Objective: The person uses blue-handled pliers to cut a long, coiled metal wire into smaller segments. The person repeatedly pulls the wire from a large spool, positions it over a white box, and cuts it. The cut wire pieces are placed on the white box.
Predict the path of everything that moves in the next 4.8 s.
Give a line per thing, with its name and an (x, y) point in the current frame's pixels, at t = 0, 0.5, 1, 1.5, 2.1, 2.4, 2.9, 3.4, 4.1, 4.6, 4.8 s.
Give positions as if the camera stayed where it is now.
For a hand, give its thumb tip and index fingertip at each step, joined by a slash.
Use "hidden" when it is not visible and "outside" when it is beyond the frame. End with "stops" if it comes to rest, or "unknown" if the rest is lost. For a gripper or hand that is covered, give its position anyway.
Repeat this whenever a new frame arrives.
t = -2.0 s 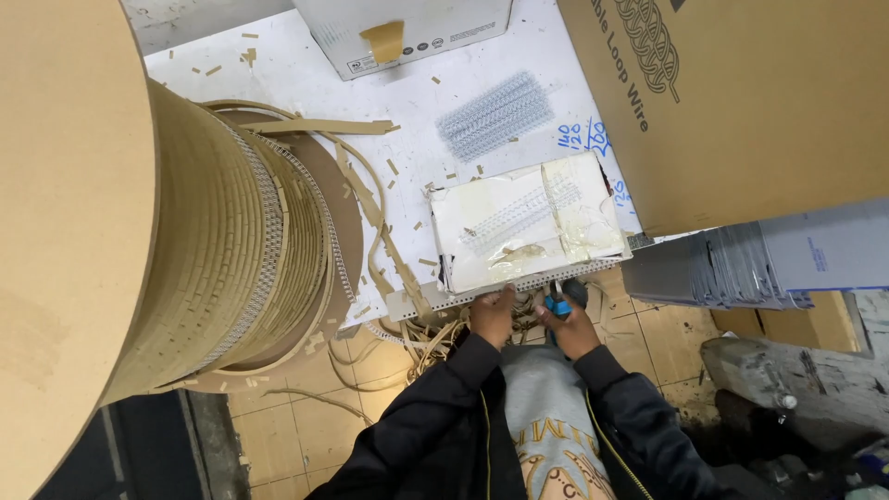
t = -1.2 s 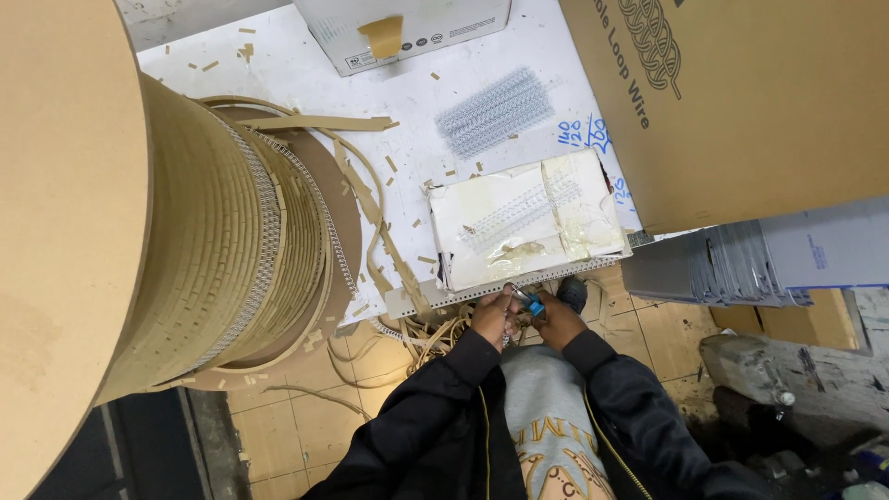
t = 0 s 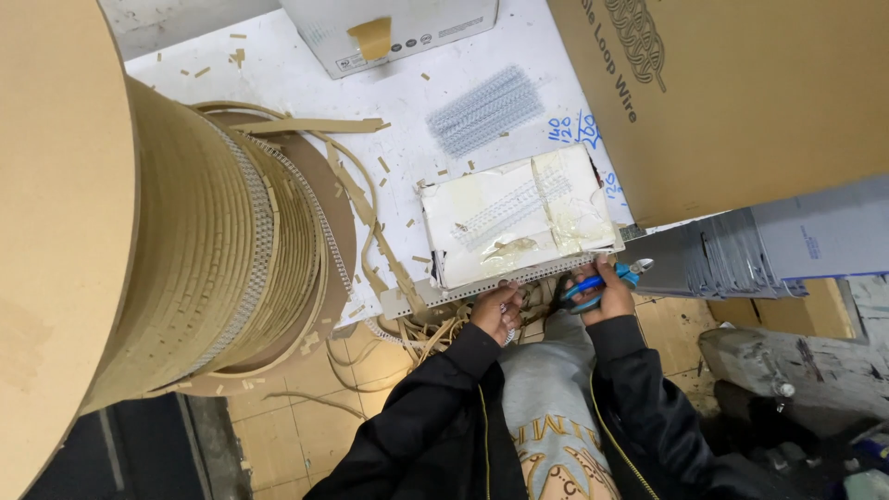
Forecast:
blue-handled cutting pliers: (615, 278) (614, 270) (623, 272) (596, 234) (545, 309) (523, 351) (535, 353) (636, 280) (624, 267) (543, 303) (531, 301)
long coiled double-loop wire: (508, 326) (510, 325) (507, 336) (491, 299) (507, 318) (495, 338) (509, 344) (534, 315) (519, 285) (502, 317) (502, 320)
short coiled wire segment: (558, 271) (556, 269) (564, 282) (524, 226) (528, 216) hidden hidden hidden hidden hidden hidden
left hand: (516, 284)/(516, 292) (515, 281)/(519, 286) (526, 298)/(529, 297) (483, 255)/(491, 241) (505, 304)/(512, 326) (488, 324)/(477, 348) (519, 317)/(522, 314) (530, 328)/(515, 321) (501, 293)/(504, 317) (507, 290)/(519, 292) (508, 289)/(515, 293)
right hand: (598, 256)/(592, 266) (596, 250)/(594, 260) (602, 256)/(600, 266) (577, 222)/(562, 219) (524, 319)/(524, 320) (502, 365)/(506, 362) (501, 363)/(498, 354) (611, 263)/(614, 269) (596, 254)/(598, 257) (529, 317)/(533, 308) (528, 315)/(529, 297)

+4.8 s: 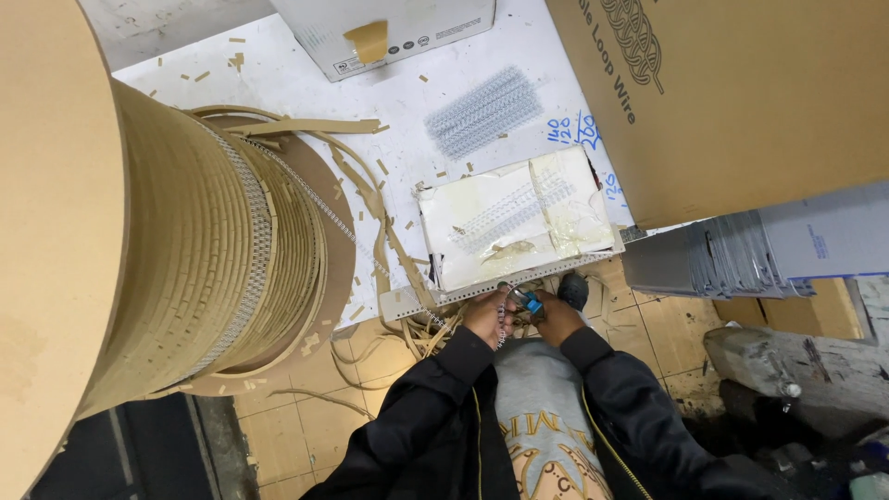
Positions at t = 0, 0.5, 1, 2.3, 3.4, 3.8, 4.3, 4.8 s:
blue-handled cutting pliers: (529, 301) (528, 303) (613, 273) (592, 240) (551, 282) (539, 253) (533, 307) (581, 352)
long coiled double-loop wire: (500, 321) (508, 326) (509, 322) (334, 231) (286, 253) (268, 275) (250, 297) outside
short coiled wire segment: hidden (559, 268) (553, 273) (518, 252) hidden hidden hidden hidden
left hand: (505, 290)/(513, 294) (522, 278)/(513, 295) (519, 284)/(524, 287) (481, 278)/(488, 271) (439, 275)/(450, 256) (97, 72)/(109, 7) outside outside
right hand: (526, 315)/(528, 297) (521, 313)/(535, 320) (596, 253)/(586, 271) (562, 243)/(558, 243) (526, 299)/(510, 295) (512, 265)/(506, 260) (508, 315)/(503, 312) (555, 354)/(549, 357)

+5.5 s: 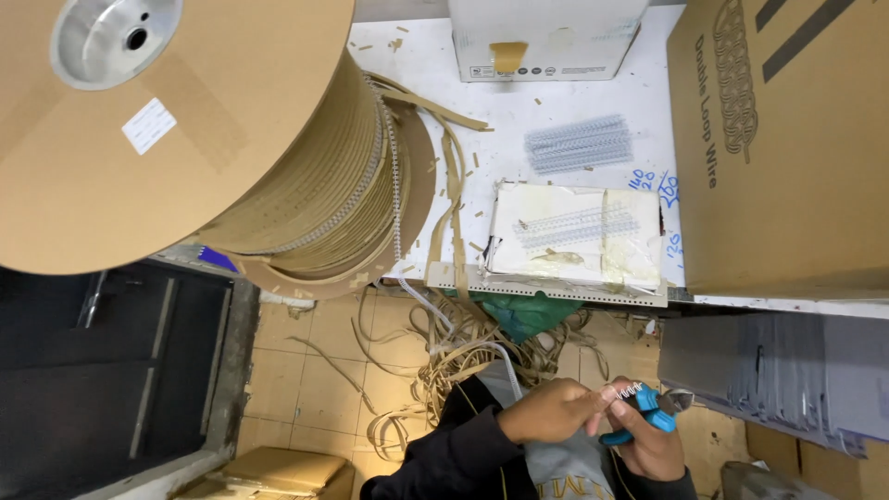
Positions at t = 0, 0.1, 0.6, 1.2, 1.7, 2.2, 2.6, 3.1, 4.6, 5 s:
blue-handled cutting pliers: (647, 407) (647, 385) (648, 327) (631, 328) (559, 319) (568, 325) (649, 322) (655, 325) (663, 312) (668, 317)
long coiled double-loop wire: (507, 364) (597, 373) (558, 316) (538, 294) (523, 328) (530, 330) (534, 332) (538, 336) (571, 304) (549, 296)
left hand: (611, 387)/(589, 433) (598, 371)/(581, 407) (537, 321)/(533, 333) (537, 296)/(537, 314) (541, 296)/(549, 304) (556, 290)/(545, 301) (556, 297)/(552, 301) (557, 302)/(555, 304) (560, 315)/(558, 322) (540, 304)/(533, 319)
right hand: (613, 393)/(597, 403) (615, 367)/(605, 366) (628, 300)/(631, 307) (609, 312)/(606, 325) (551, 326)/(553, 322) (551, 327)/(561, 340) (645, 299)/(635, 312) (639, 303)/(636, 310) (631, 298)/(634, 304) (640, 302)/(648, 309)

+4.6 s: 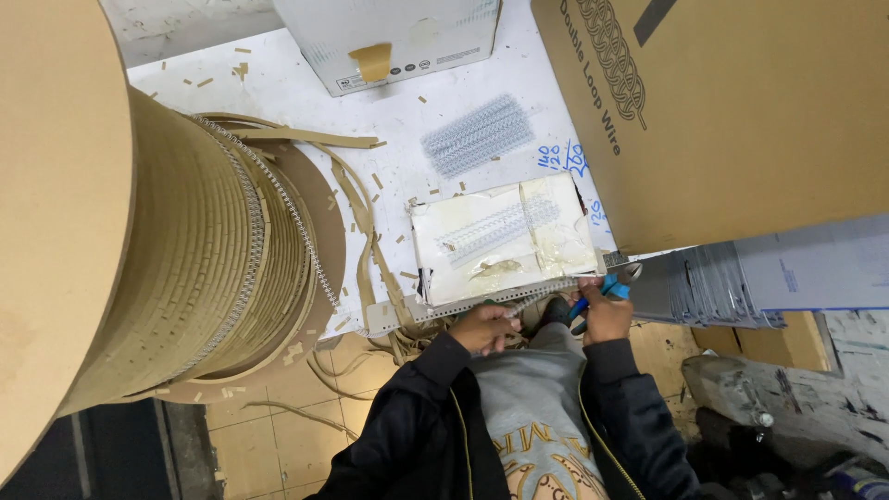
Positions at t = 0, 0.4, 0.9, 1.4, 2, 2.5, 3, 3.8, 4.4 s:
blue-handled cutting pliers: (610, 289) (615, 289) (588, 314) (527, 325) (514, 321) (606, 303) (602, 297) (599, 271) (544, 323)
long coiled double-loop wire: (524, 307) (500, 304) (491, 307) (491, 347) (492, 350) (496, 351) (502, 349) (481, 338) (515, 348)
short coiled wire segment: hidden hidden hidden hidden (546, 293) (547, 291) (546, 293) (515, 251) (514, 247)
left hand: (517, 325)/(517, 329) (494, 318)/(492, 336) (496, 307)/(499, 326) (492, 306)/(501, 318) (506, 306)/(501, 316) (506, 305)/(516, 306) (501, 302)/(504, 304) (472, 289)/(477, 271) (515, 300)/(535, 313)
right hand: (577, 282)/(581, 288) (585, 280)/(594, 285) (571, 301)/(567, 315) (516, 337)/(523, 325) (511, 336)/(518, 341) (586, 286)/(577, 297) (584, 278)/(581, 288) (581, 262)/(565, 257) (514, 337)/(514, 330)

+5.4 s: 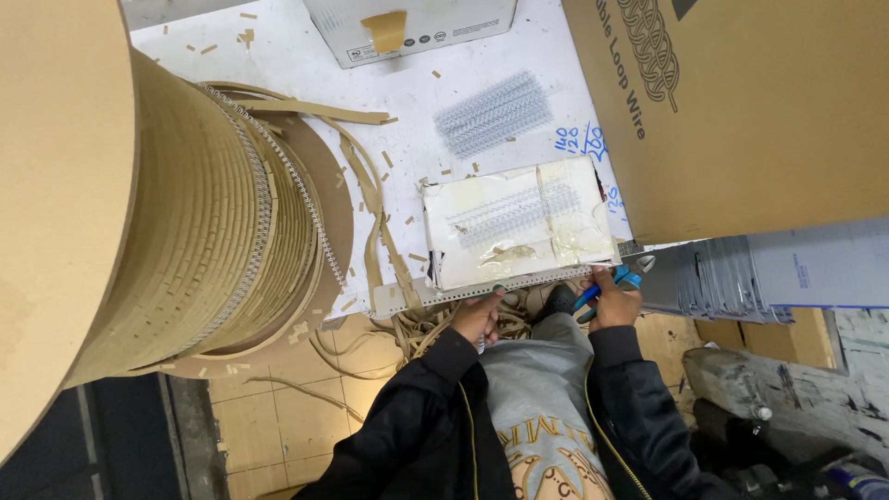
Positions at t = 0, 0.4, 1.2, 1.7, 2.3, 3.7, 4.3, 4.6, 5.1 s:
blue-handled cutting pliers: (621, 278) (543, 308) (526, 306) (611, 283) (618, 260) (616, 277) (539, 314) (519, 302) (522, 311)
long coiled double-loop wire: (500, 290) (495, 330) (504, 332) (509, 332) (486, 328) (506, 291) (497, 305) (493, 332) (506, 337)
short coiled wire segment: hidden hidden (553, 274) (550, 276) (527, 233) (521, 228) hidden hidden hidden
left hand: (503, 290)/(499, 318) (499, 288)/(507, 306) (515, 280)/(511, 297) (510, 283)/(513, 285) (487, 265)/(484, 243) (497, 308)/(490, 331) (496, 291)/(503, 306) (500, 293)/(506, 295) (513, 285)/(516, 297)
right hand: (596, 265)/(599, 271) (527, 315)/(531, 318) (510, 310)/(521, 314) (593, 262)/(588, 271) (600, 244)/(586, 233) (590, 265)/(596, 268) (526, 324)/(531, 317) (514, 320)/(517, 303) (512, 323)/(524, 332)

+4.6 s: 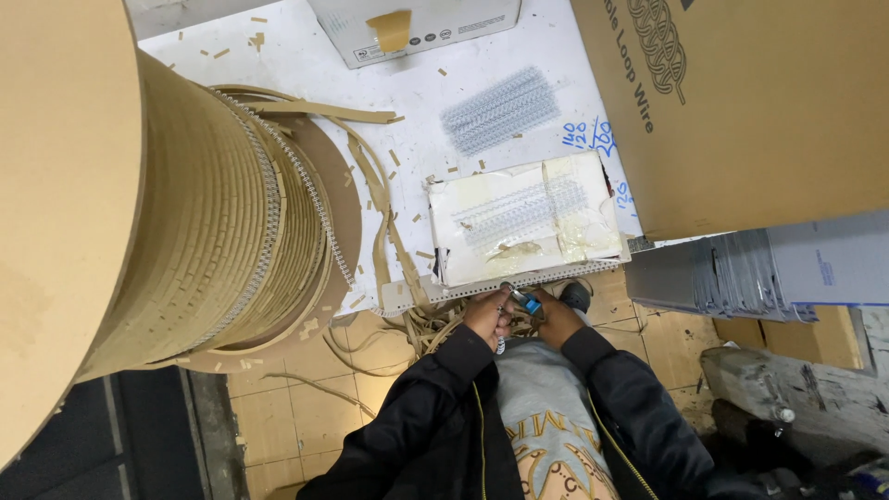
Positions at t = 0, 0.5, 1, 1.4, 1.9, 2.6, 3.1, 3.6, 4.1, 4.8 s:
blue-handled cutting pliers: (526, 300) (530, 309) (601, 301) (605, 291) (631, 281) (590, 238) (555, 312) (635, 281) (631, 278) (532, 301)
long coiled double-loop wire: (500, 331) (513, 335) (521, 334) (514, 333) (507, 339) (491, 326) (530, 337) (537, 292) (511, 285) (501, 330)
short coiled wire segment: hidden (561, 275) (560, 278) (554, 279) (561, 277) (514, 227) (510, 224) hidden hidden hidden
left hand: (507, 291)/(513, 293) (520, 283)/(523, 295) (520, 291)/(519, 283) (521, 291)/(524, 295) (511, 301)/(523, 298) (477, 268)/(473, 241) (538, 277)/(558, 294) (528, 308)/(521, 304) (500, 286)/(502, 313) (509, 294)/(517, 293)
right hand: (522, 318)/(525, 301) (519, 322)/(532, 330) (583, 285)/(580, 300) (590, 276)/(585, 279) (607, 269)/(597, 267) (564, 234)/(552, 223) (521, 334)/(526, 325) (607, 263)/(612, 269) (606, 263)/(610, 268) (534, 315)/(534, 299)

